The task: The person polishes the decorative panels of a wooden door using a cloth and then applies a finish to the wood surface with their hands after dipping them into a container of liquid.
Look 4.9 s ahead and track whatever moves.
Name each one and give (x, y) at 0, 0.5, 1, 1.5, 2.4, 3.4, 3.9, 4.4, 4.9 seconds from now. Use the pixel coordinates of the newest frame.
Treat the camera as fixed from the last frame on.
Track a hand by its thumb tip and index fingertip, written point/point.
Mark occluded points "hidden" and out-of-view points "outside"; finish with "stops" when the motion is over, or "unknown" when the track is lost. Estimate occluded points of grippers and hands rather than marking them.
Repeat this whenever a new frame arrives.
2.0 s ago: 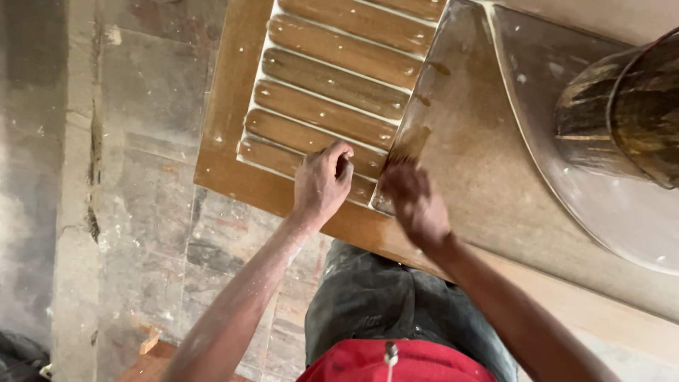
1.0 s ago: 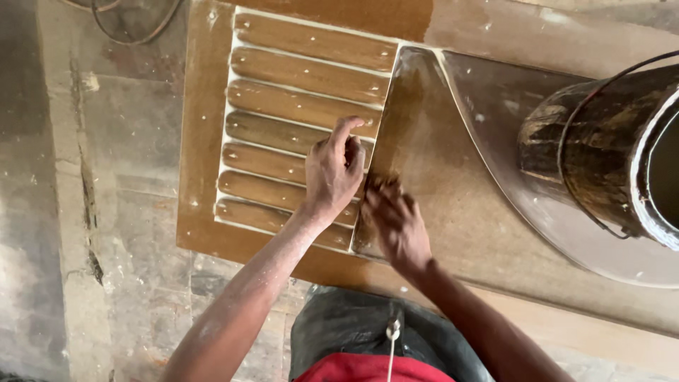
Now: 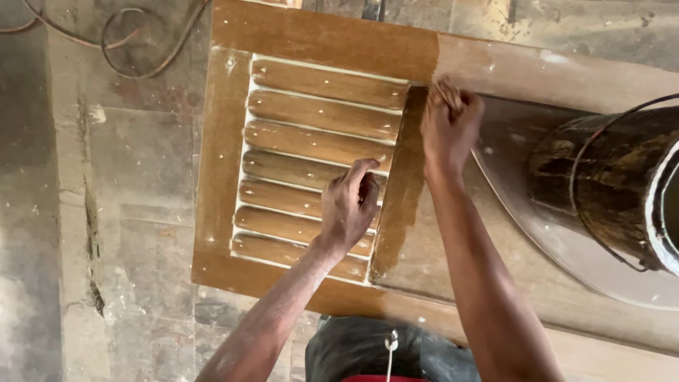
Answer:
brown stained polishing cloth: (443, 89) (420, 89) (440, 95) (405, 179) (625, 252) outside outside outside outside
left hand: (368, 179)/(374, 164) (379, 178)/(383, 168) (371, 183)/(375, 173) (362, 201)/(367, 190) (363, 264)/(367, 265) (650, 264)/(648, 244) (649, 260)/(648, 243) (650, 266)/(647, 258) (594, 251)/(602, 250)
right hand: (432, 99)/(441, 89) (426, 100)/(426, 91) (443, 105)/(441, 89) (413, 213)/(397, 186) (599, 247)/(599, 212) outside outside outside outside

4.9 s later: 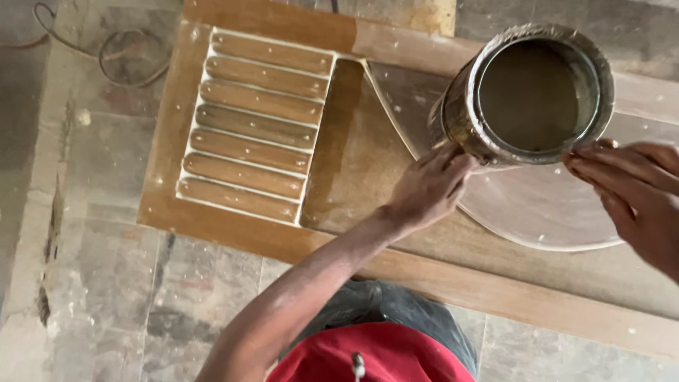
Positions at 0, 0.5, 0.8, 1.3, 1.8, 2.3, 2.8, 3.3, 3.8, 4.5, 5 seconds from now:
brown stained polishing cloth: (589, 152) (500, 272) (349, 227) (488, 269) (306, 224) (590, 297) (473, 272) (614, 314) outside outside outside
left hand: (468, 172)/(469, 166) (363, 203)/(366, 194) (322, 174)/(326, 165) (303, 162)/(305, 152) (297, 162)/(300, 152) (384, 195)/(391, 189) (522, 207)/(531, 192) (528, 206)/(536, 192) (530, 205)/(539, 193) stops
right hand: (596, 184)/(577, 161) (491, 285)/(481, 271) (344, 250)/(350, 236) (482, 286)/(467, 268) (306, 249)/(300, 226) (567, 311)/(567, 301) (459, 288)/(450, 277) (618, 321)/(614, 320) outside outside outside

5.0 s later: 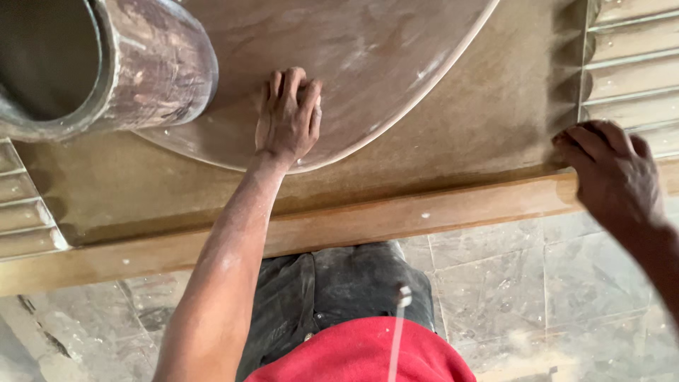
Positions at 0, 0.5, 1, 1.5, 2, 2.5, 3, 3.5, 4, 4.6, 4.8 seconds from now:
brown stained polishing cloth: (564, 140) (565, 132) (568, 140) outside (565, 35) outside outside outside outside outside (573, 104)
left hand: (318, 100)/(318, 85) (318, 101)/(315, 86) (318, 106)/(315, 87) (316, 103)/(311, 90) (353, 75)/(350, 34) (370, 45)/(360, 14) (372, 44)/(362, 10) (373, 42)/(364, 10) (373, 41)/(366, 11) (370, 40)/(367, 9) (370, 35)/(366, 11)
right hand: (584, 156)/(561, 137) (590, 128)/(573, 114) (594, 160)/(573, 136) (600, 13)/outside (592, 59)/(566, 39) outside outside outside outside (571, 34)/outside (564, 147)/(564, 103)

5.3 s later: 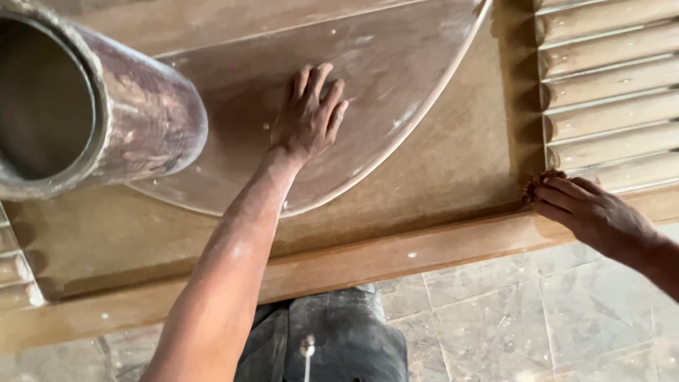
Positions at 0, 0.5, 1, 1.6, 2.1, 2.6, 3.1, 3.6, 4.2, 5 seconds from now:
brown stained polishing cloth: (541, 187) (454, 202) (369, 213) (67, 247) (200, 263) (50, 284) (353, 247) (622, 193) (552, 229) (40, 264)
left hand: (346, 105)/(339, 84) (343, 104)/(331, 85) (311, 141)/(308, 118) outside outside outside (159, 231)/(154, 213) (326, 235)/(330, 213) (277, 235)/(272, 218) outside
right hand: (570, 213)/(530, 195) (497, 219)/(450, 215) (393, 239)/(364, 230) (98, 271)/(72, 268) (216, 291)/(186, 278) (75, 314)/(35, 296) (358, 276)/(341, 244) (611, 216)/(628, 182) (539, 246)/(539, 213) (68, 292)/(26, 278)

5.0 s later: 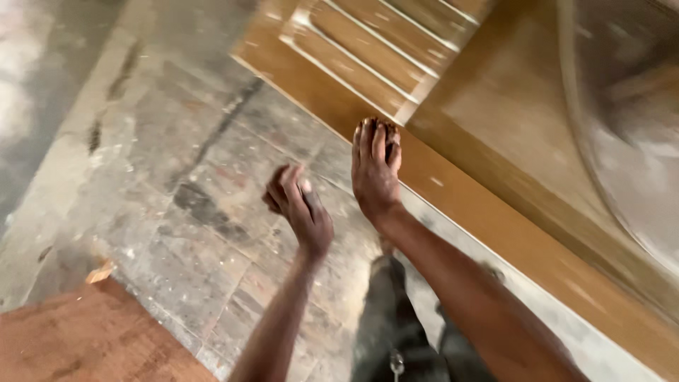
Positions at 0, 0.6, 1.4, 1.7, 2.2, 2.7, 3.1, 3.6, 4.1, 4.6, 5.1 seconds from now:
metal can of finish with wire handle: (642, 85) (642, 85) (642, 85) (642, 85) (642, 85) (642, 85) (642, 85) outside outside outside outside
brown stained polishing cloth: (380, 127) (375, 112) (598, 316) (473, 213) outside outside outside outside outside outside outside
left hand: (307, 182)/(303, 166) (351, 172)/(349, 152) (576, 256)/(586, 235) (520, 217)/(529, 192) (606, 226)/(631, 207) outside outside/(676, 35) outside outside outside outside
right hand: (360, 163)/(361, 126) (366, 156)/(365, 117) (578, 351)/(602, 314) (435, 240)/(449, 203) outside outside outside outside outside outside outside

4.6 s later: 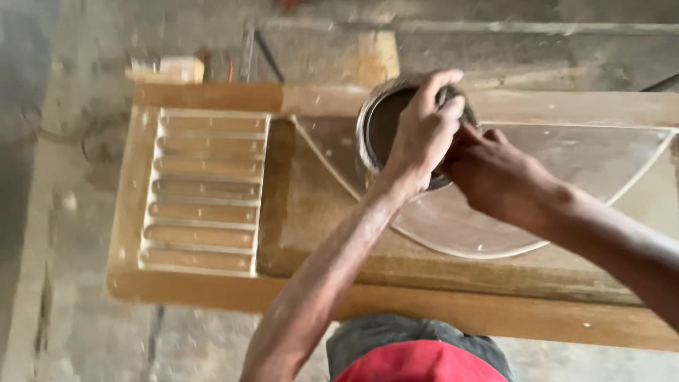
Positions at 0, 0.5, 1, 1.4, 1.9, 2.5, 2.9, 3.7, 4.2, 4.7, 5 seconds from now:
metal can of finish with wire handle: (403, 138) (482, 192) outside outside outside outside outside outside outside hidden hidden
brown stained polishing cloth: (458, 149) (588, 228) outside outside outside outside outside (646, 140) (485, 128) (430, 116) (433, 120)
left hand: (462, 93)/(460, 63) (626, 177)/(616, 155) outside outside outside outside (441, 167)/(440, 157) (389, 159)/(377, 146) (381, 163)/(364, 148) (264, 143)/(252, 125) (240, 140)/(228, 126)
right hand: (463, 178)/(426, 166) (572, 274)/(547, 231) outside outside outside outside outside (654, 162)/(632, 142) (491, 149)/(475, 129) (438, 139)/(426, 119) (413, 134)/(408, 114)

